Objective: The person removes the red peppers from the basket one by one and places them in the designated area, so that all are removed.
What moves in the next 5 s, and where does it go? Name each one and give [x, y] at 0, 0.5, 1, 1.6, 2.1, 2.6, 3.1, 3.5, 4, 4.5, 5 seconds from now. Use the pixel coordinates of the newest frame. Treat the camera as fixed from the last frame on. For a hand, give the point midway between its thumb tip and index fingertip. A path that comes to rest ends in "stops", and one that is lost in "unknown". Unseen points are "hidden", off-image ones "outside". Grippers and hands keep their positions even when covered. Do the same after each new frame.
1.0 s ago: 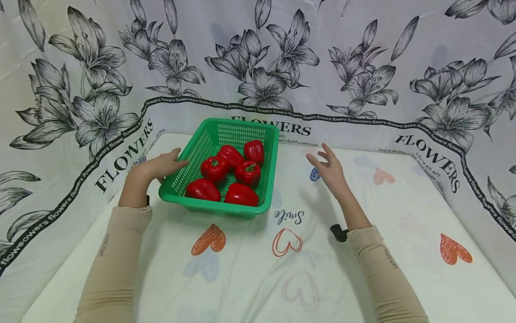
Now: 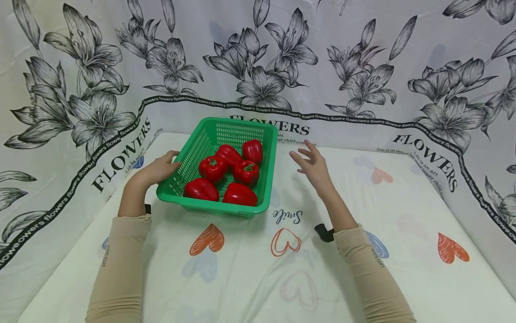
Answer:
right hand: [294, 145] [280, 144] [263, 144] [240, 148] [221, 159] [206, 170] [201, 176] [196, 179] [192, 181] [190, 184] [191, 188]

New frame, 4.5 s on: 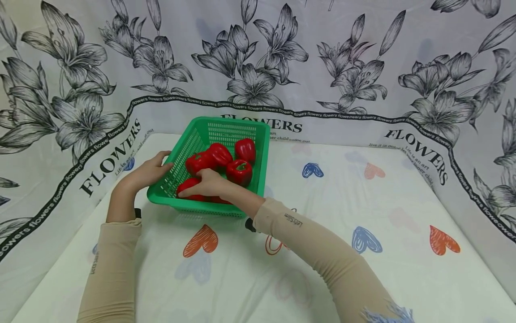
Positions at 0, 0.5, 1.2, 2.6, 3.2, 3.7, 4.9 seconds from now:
red bell pepper: [192, 190] [192, 189] [191, 190] [194, 179] [208, 168] [227, 156] [277, 144]
right hand: [181, 185] [182, 189] [183, 193] [191, 172] [209, 162] [229, 151] [279, 142]

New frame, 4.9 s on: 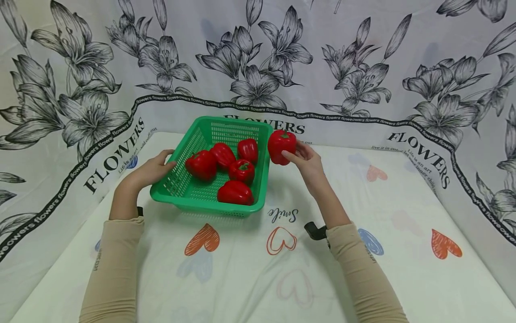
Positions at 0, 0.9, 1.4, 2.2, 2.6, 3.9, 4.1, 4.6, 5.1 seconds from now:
red bell pepper: [281, 147] [302, 156] [304, 159] [305, 163] [308, 164] stops
right hand: [284, 145] [304, 154] unknown

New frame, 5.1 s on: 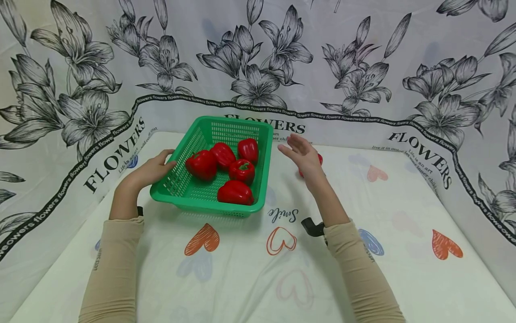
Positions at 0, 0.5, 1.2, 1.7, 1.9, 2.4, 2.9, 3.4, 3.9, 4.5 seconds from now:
right hand: [280, 140] [259, 148] [240, 157] [229, 166] [226, 169] [223, 175] [223, 177] [222, 185] [221, 194] [220, 190]

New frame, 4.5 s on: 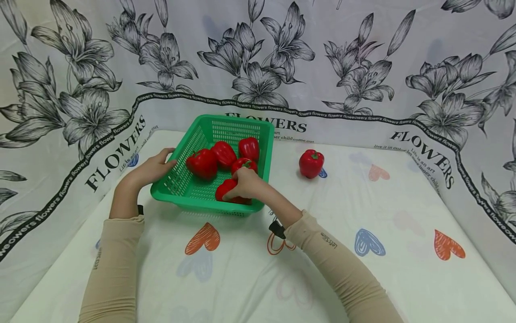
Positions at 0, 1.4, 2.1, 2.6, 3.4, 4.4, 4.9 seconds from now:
red bell pepper: [231, 191] [233, 171] [264, 151] [292, 143] [333, 144] [344, 159] [344, 161]
right hand: [220, 189] [231, 161] [265, 142] [297, 134] [337, 137] [348, 153] [348, 155]

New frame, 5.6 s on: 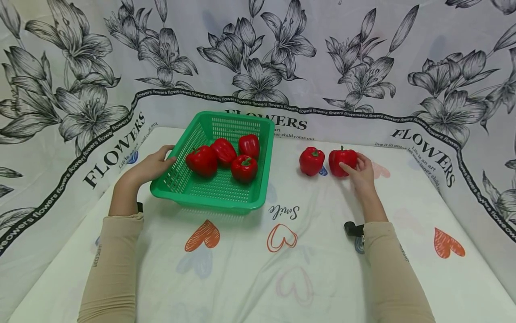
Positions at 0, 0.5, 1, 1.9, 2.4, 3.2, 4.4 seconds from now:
right hand: [347, 157] [347, 162] [348, 165] [347, 152] [337, 139] [298, 136] [244, 141]

